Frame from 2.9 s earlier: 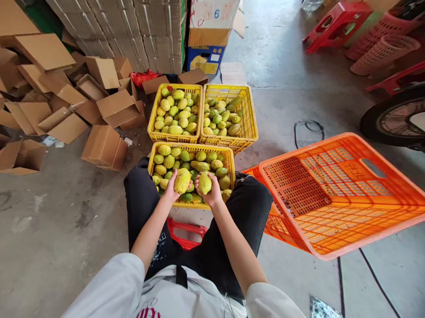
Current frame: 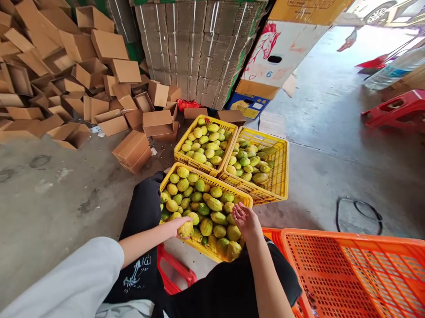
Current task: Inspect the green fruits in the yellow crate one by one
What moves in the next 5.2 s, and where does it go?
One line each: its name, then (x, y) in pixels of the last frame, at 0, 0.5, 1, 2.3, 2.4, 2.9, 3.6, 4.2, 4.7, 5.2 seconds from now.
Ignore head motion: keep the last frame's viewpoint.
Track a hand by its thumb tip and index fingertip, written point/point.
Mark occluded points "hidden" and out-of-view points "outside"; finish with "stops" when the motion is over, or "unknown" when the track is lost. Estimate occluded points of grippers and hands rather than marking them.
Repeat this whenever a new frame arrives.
large bumpy yellow fruit: (185, 229) (212, 159) hidden hidden hidden hidden hidden hidden hidden hidden
oval yellow-green fruit: hidden hidden hidden hidden hidden hidden hidden (181, 191) (190, 190) (188, 206)
left hand: (193, 220)/(188, 222) (218, 143)/(214, 144) (199, 159)/(198, 157) (173, 221)/(176, 210) (173, 222)/(176, 211) (177, 224)/(174, 220) (181, 225)/(174, 216) (181, 224)/(175, 213) stops
right hand: (240, 207)/(242, 204) (239, 200)/(243, 200) (241, 198)/(244, 198) (202, 210)/(201, 209) (199, 210)/(198, 209) (162, 209)/(161, 204) (160, 209)/(163, 203) (177, 191)/(179, 184) (188, 194)/(189, 185) (186, 210)/(187, 198)

